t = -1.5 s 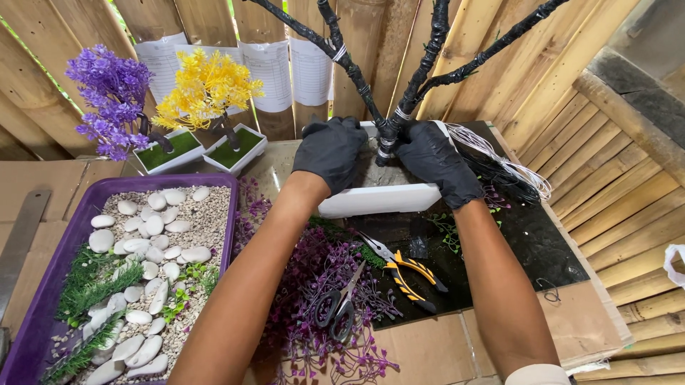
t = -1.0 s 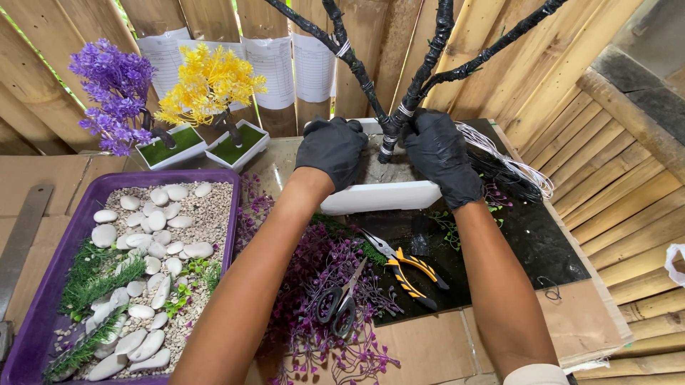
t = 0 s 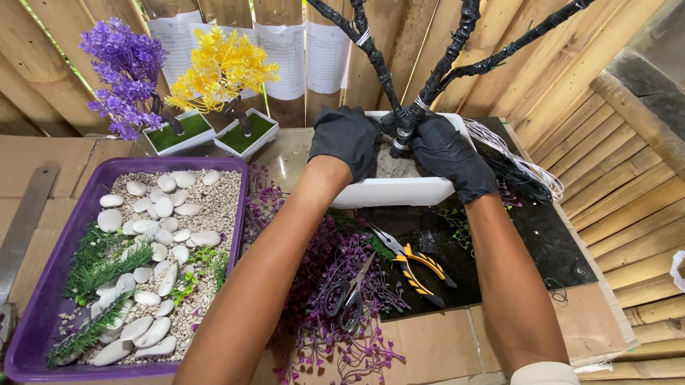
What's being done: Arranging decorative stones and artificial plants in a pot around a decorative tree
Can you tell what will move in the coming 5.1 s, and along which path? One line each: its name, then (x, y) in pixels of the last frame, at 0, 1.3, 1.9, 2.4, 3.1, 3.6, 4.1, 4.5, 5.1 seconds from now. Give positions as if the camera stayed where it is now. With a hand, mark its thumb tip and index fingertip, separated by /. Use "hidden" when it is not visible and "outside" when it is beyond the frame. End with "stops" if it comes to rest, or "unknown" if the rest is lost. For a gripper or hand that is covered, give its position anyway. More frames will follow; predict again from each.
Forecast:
left hand: (378, 137)/(361, 121) (388, 151)/(368, 129) (386, 149)/(368, 134) (382, 151)/(368, 139) (369, 142)/(368, 144) (366, 136)/(356, 130) (371, 140)/(355, 130) stops
right hand: (408, 137)/(402, 127) (398, 133)/(400, 134) (403, 130)/(404, 125) (406, 131)/(409, 125) (395, 146)/(387, 141) (386, 149)/(373, 144) (387, 147)/(374, 138) (383, 145)/(371, 134) (380, 146)/(371, 137)

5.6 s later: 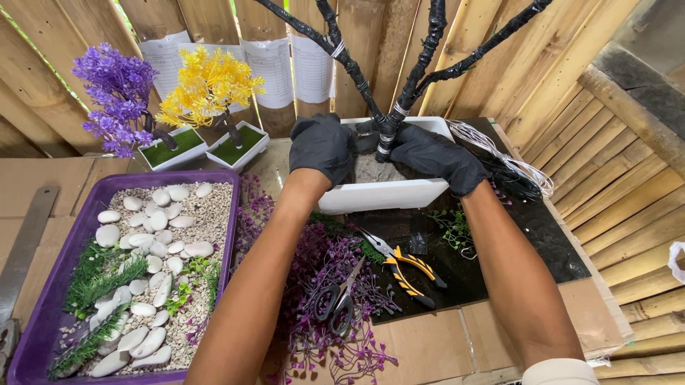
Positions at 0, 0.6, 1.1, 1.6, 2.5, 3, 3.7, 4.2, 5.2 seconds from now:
left hand: (351, 148)/(338, 140) (350, 148)/(338, 140) (348, 149)/(337, 141) (355, 141)/(339, 131) (355, 138)/(336, 127) (352, 135)/(335, 127) (349, 132)/(336, 126) (348, 139)/(336, 130) (341, 147)/(335, 149)
right hand: (366, 153)/(352, 144) (364, 155)/(352, 146) (356, 153)/(348, 145) (368, 154)/(356, 145) (385, 145)/(367, 131) (375, 145)/(360, 128) (374, 143)/(361, 130) (368, 147)/(356, 137) (377, 142)/(380, 136)

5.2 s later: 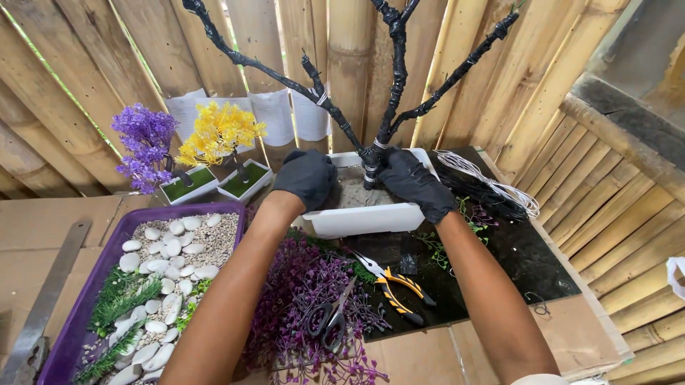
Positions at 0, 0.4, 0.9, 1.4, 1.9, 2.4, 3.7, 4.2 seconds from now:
left hand: (332, 177)/(327, 178) (320, 174)/(308, 159) (320, 166)/(311, 156) (320, 161)/(310, 159) (317, 168)/(310, 164) (326, 166)/(311, 159) (335, 160)/(328, 150) (336, 169)/(325, 149)

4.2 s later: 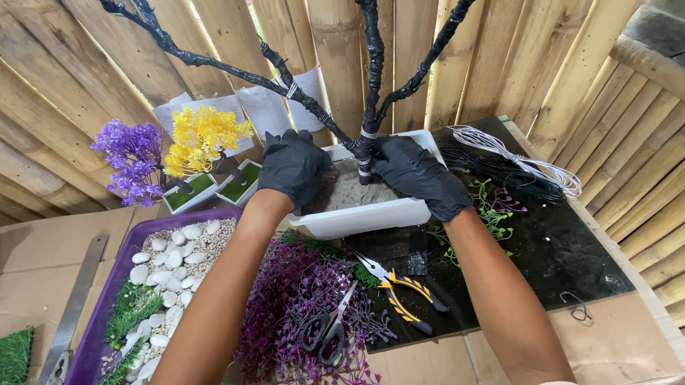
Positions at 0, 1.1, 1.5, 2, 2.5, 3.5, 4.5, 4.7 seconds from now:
left hand: (326, 164)/(311, 144) (303, 159)/(293, 152) (304, 160)/(292, 153) (310, 160)/(297, 153) (310, 163)/(297, 156) (318, 163)/(304, 153) (327, 166)/(312, 154) (329, 167)/(314, 155)
right hand: (359, 166)/(358, 160) (357, 164)/(359, 159) (355, 160)/(362, 158) (364, 160)/(368, 157) stops

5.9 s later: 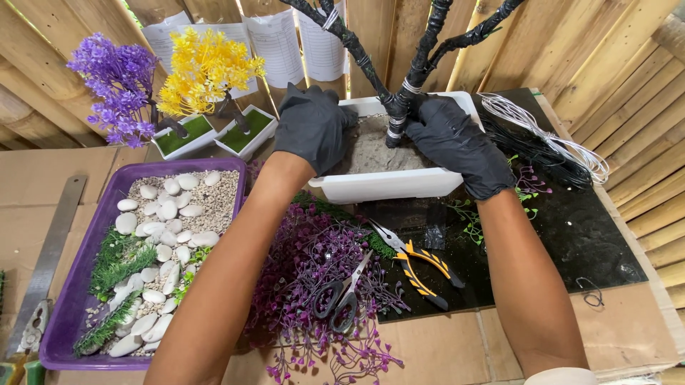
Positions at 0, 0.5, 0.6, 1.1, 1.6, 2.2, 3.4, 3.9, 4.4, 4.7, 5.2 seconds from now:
white rectangular pot with black tree: (386, 150) (389, 147) (390, 148) (389, 149) (390, 149) (388, 148) (395, 150) (402, 148) (409, 149) stops
left hand: (352, 130)/(335, 111) (356, 134)/(351, 121) (357, 134)/(352, 120) (366, 129)/(351, 113) (356, 125)/(336, 110) (360, 132)/(343, 119) (338, 140)/(328, 122) (348, 146)/(337, 120) (362, 144)/(347, 124) (368, 135)/(358, 128) (372, 133)/(370, 121)
right hand: (400, 123)/(408, 122) (394, 122)/(398, 120) (392, 124)/(394, 121) (393, 123)/(400, 121) (395, 124)/(403, 121) (397, 123)/(402, 118) (391, 122)/(394, 122) (389, 124)/(391, 124) (392, 123)/(394, 118) (390, 123)/(392, 118) (393, 122)/(398, 117)

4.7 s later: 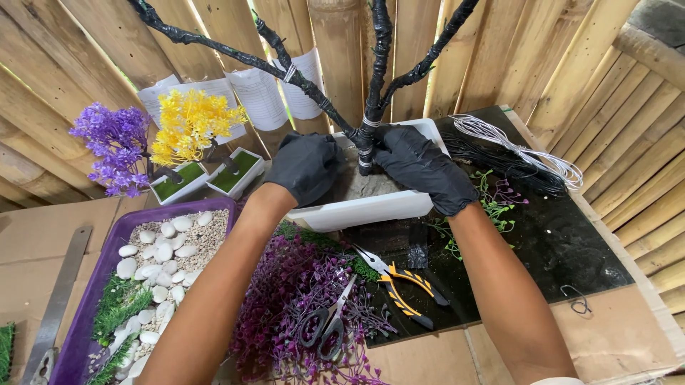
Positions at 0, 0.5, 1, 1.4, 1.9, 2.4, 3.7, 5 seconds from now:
purple tray of white stones, gravel and green sprigs: (148, 299) (148, 299) (148, 299) (148, 299) (148, 299) (148, 299) (155, 308) (195, 303)
left hand: (343, 164)/(334, 159) (345, 163)/(343, 152) (349, 156)/(338, 148) (349, 158)/(336, 147) (348, 164)/(328, 151) (338, 155)/(339, 148) (208, 258)/(222, 252) (277, 291)/(268, 265)
right hand: (359, 153)/(361, 148) (361, 152)/(367, 147) (362, 153)/(368, 145) (368, 135)/(374, 136) (383, 143)/(378, 135) (378, 154)/(375, 135) (241, 290)/(235, 280) (249, 249)/(236, 233)

